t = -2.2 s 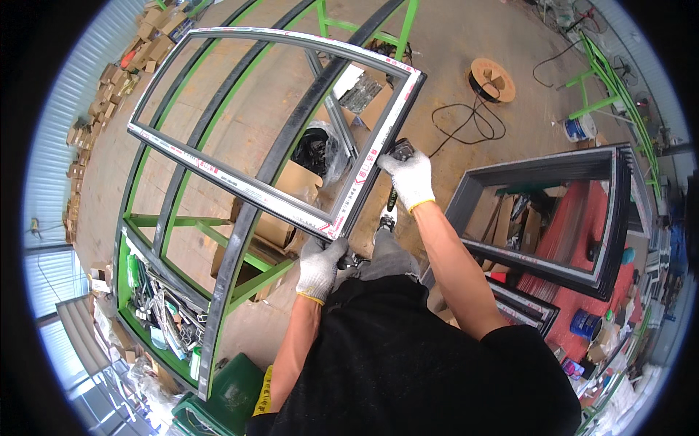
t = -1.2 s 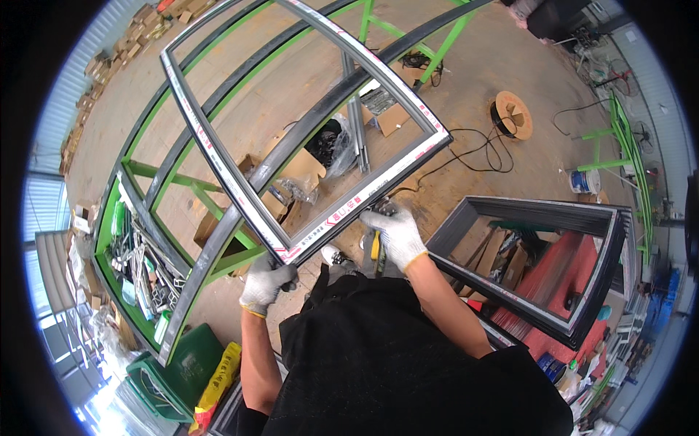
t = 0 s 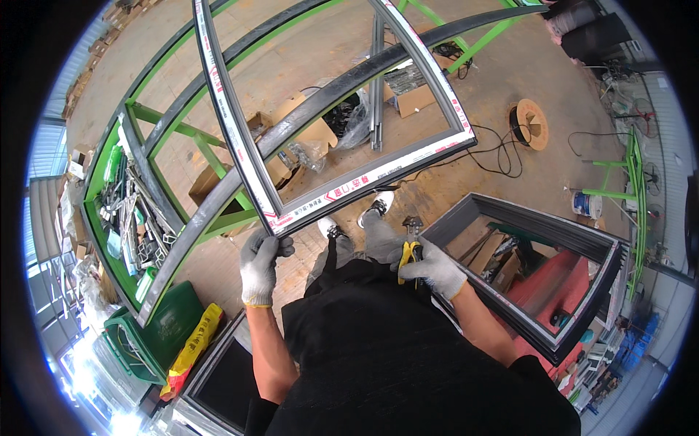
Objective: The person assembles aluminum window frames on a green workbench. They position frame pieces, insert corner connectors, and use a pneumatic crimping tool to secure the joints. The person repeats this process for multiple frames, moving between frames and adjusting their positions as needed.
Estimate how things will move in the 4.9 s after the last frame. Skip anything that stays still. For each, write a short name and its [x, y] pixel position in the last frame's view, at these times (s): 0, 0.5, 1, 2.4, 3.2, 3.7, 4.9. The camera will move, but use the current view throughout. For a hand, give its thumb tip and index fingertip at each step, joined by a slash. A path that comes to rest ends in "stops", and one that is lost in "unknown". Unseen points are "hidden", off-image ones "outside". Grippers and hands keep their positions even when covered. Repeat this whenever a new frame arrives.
aluminum window frame with black seal: [322, 93] [329, 88] [329, 88] [329, 88] [352, 73] [337, 74] [332, 75]
yellow-handled cutting pliers: [412, 246] [404, 214] [405, 206] [428, 218] [376, 205] [390, 212] [393, 210]
black rubber sealing strip: [388, 185] [386, 194] [384, 194] [387, 203] [409, 181] stops
left hand: [272, 238]/[281, 230] [376, 222]/[386, 192] [367, 194]/[376, 180] [360, 194]/[378, 181] [340, 190]/[342, 153] [393, 173]/[386, 150] [409, 158]/[395, 146]
right hand: [404, 272]/[398, 247] [407, 235]/[404, 203] [414, 224]/[404, 196] [424, 231]/[407, 210] [354, 200]/[379, 193] [372, 201]/[377, 199] [377, 196]/[377, 195]

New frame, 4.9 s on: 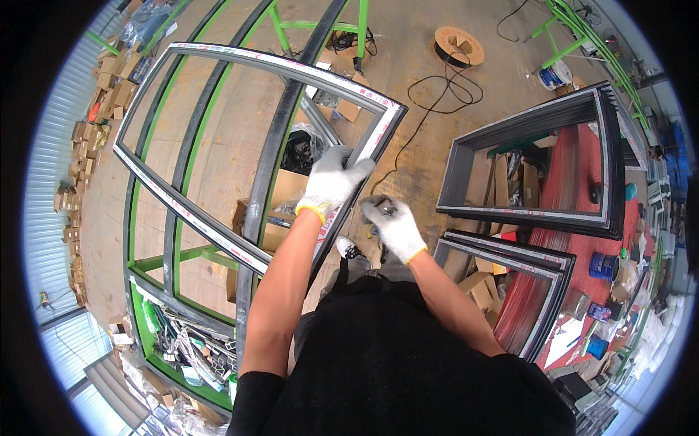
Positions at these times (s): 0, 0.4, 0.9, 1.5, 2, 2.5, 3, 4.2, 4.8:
aluminum window frame with black seal: [257, 147] [255, 148] [249, 147] [281, 133] [437, 150] [564, 255] [517, 270] [490, 295] [487, 291]
yellow-handled cutting pliers: [384, 210] [374, 231] [407, 193] [444, 135] [580, 282] [589, 421] [592, 346] [525, 323] [410, 346]
black rubber sealing strip: [377, 183] [374, 200] [299, 284] [285, 281] [318, 246] [417, 240] [416, 283] [323, 272] [366, 223]
left hand: [363, 161]/[349, 158] [317, 210]/[321, 191] [315, 279]/[312, 280] [280, 260]/[278, 254] [306, 199]/[305, 198] [448, 217]/[440, 229] [430, 285]/[419, 288] [336, 261]/[334, 261] [382, 227]/[376, 226]
right hand: [363, 208]/[364, 207] [355, 241]/[358, 235] [375, 207]/[386, 190] [422, 134]/[431, 132] [563, 269]/[583, 253] [588, 394]/[618, 395] [578, 332]/[605, 316] [519, 301]/[529, 302] [405, 351]/[402, 348]

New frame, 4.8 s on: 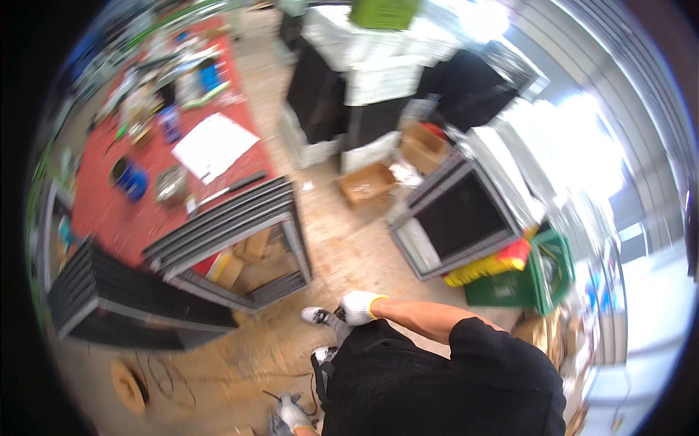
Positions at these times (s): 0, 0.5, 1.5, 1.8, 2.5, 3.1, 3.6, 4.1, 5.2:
aluminum window frame with white tape: [457, 218] [457, 218] [454, 231] [436, 237] [275, 358] [262, 261] outside outside outside
yellow-handled cutting pliers: [343, 313] [456, 291] [467, 217] [448, 217] [337, 333] [410, 189] [241, 222] [161, 353] outside
black rubber sealing strip: [293, 405] [275, 375] [342, 352] [353, 371] [329, 364] [337, 410] outside [333, 435] outside
left hand: [284, 394]/[288, 394] [266, 353]/[265, 355] [339, 347]/[339, 351] [359, 363]/[357, 365] [310, 361]/[326, 347] [255, 411]/[262, 399] outside outside outside
right hand: [350, 317]/[351, 315] [456, 300]/[458, 299] [455, 216]/[456, 213] [431, 232]/[433, 228] [368, 328]/[337, 292] [386, 219]/[381, 161] [224, 259]/[202, 226] [175, 368]/[163, 367] outside

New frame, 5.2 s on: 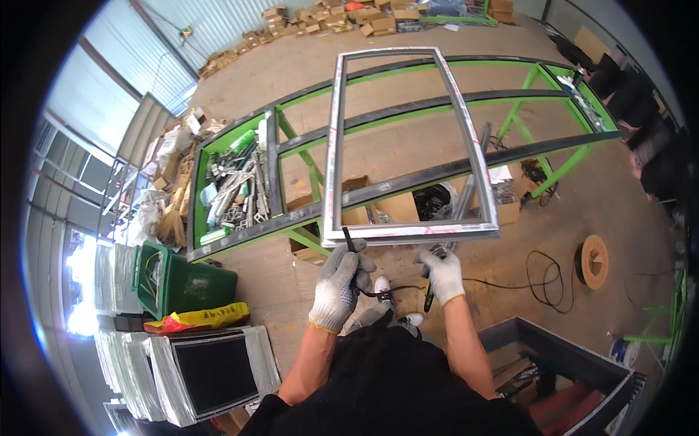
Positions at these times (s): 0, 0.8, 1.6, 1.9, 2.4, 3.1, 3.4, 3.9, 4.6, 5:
aluminum window frame with white tape: [404, 142] [404, 142] [404, 142] [404, 142] [404, 142] [404, 142] [404, 142] [404, 142] [424, 162] [422, 163]
yellow-handled cutting pliers: [435, 270] [425, 269] [503, 247] [501, 244] [497, 246] [516, 238] [486, 265] [474, 255] [499, 257] [455, 273]
black rubber sealing strip: [360, 278] [390, 258] [451, 248] [452, 247] [447, 247] [463, 239] [461, 245] [455, 243] [467, 244] [467, 247]
left hand: [351, 254]/[361, 245] [368, 238]/[371, 237] [408, 242]/[405, 247] [406, 238]/[404, 244] [396, 238]/[398, 241] [425, 240]/[426, 244] [441, 245]/[441, 247] [438, 241]/[440, 246] [428, 247]/[429, 250] [423, 247]/[424, 250]
right hand: [422, 249]/[423, 251] [415, 282]/[420, 274] [496, 258]/[495, 247] [495, 256]/[494, 245] [492, 257]/[491, 247] [508, 239]/[510, 234] [472, 258]/[474, 263] [468, 234]/[473, 235] [504, 236]/[503, 237] [450, 255]/[452, 255]

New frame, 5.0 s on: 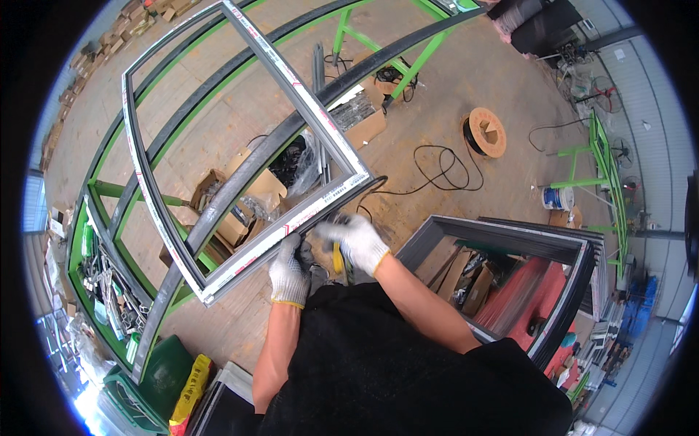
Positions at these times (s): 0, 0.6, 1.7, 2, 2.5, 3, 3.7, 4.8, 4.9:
aluminum window frame with white tape: [242, 147] [191, 156] [298, 65] [315, 56] [315, 56] [315, 56] [315, 56] [310, 52] [312, 51]
yellow-handled cutting pliers: [340, 245] [296, 130] [352, 106] [386, 127] [404, 154] [361, 166] [341, 181] [354, 95] [356, 98]
black rubber sealing strip: [339, 206] [271, 262] [284, 207] [289, 188] [299, 192] [308, 192] [312, 189] [316, 193] [319, 193]
left hand: [292, 235]/[296, 235] [272, 270]/[277, 263] [293, 213]/[307, 213] [296, 192]/[312, 197] [306, 196]/[308, 192] [320, 204]/[313, 199] [320, 201]/[317, 199] [323, 204]/[319, 202] [331, 210]/[328, 207]
right hand: [324, 231]/[327, 226] [299, 136]/[277, 126] [350, 110]/[339, 103] [379, 145]/[365, 143] [409, 169]/[382, 168] [383, 166]/[358, 164] [362, 170]/[330, 177] [365, 106]/[353, 91] [364, 104]/[356, 90]

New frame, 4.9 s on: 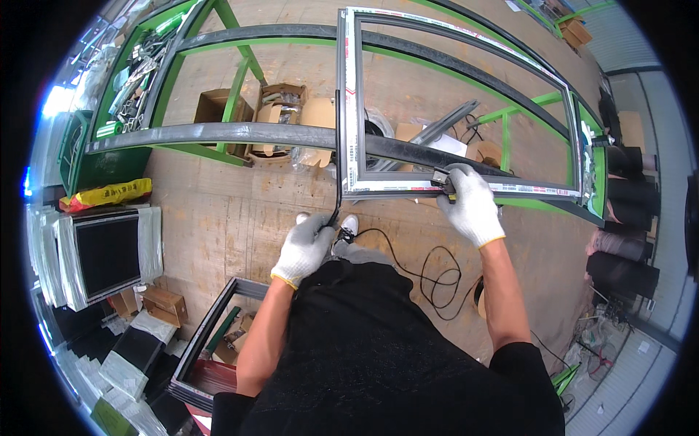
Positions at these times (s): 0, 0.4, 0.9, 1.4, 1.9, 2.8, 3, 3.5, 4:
aluminum window frame with white tape: [464, 109] [455, 106] [433, 114] [429, 108] [417, 115] [417, 115] [417, 115] [417, 115] [428, 122]
yellow-handled cutting pliers: [444, 183] [432, 182] [417, 179] [416, 175] [325, 173] [313, 183] stops
black rubber sealing strip: [337, 207] [328, 206] [320, 202] [320, 198] [330, 203] [335, 196] stops
left hand: [330, 229]/[332, 222] [347, 220]/[351, 220] [336, 197]/[340, 201] [337, 189]/[341, 192] [348, 196]/[351, 200] [348, 194]/[354, 201] [334, 192]/[341, 197] [337, 191]/[342, 195] [322, 201]/[326, 201]
right hand: [444, 193]/[451, 179] [432, 190]/[440, 182] [419, 190]/[423, 175] [422, 190]/[424, 172] [336, 177]/[324, 174] [326, 189]/[313, 173] [324, 191]/[306, 176] [323, 176]/[313, 169] [329, 177]/[308, 178]

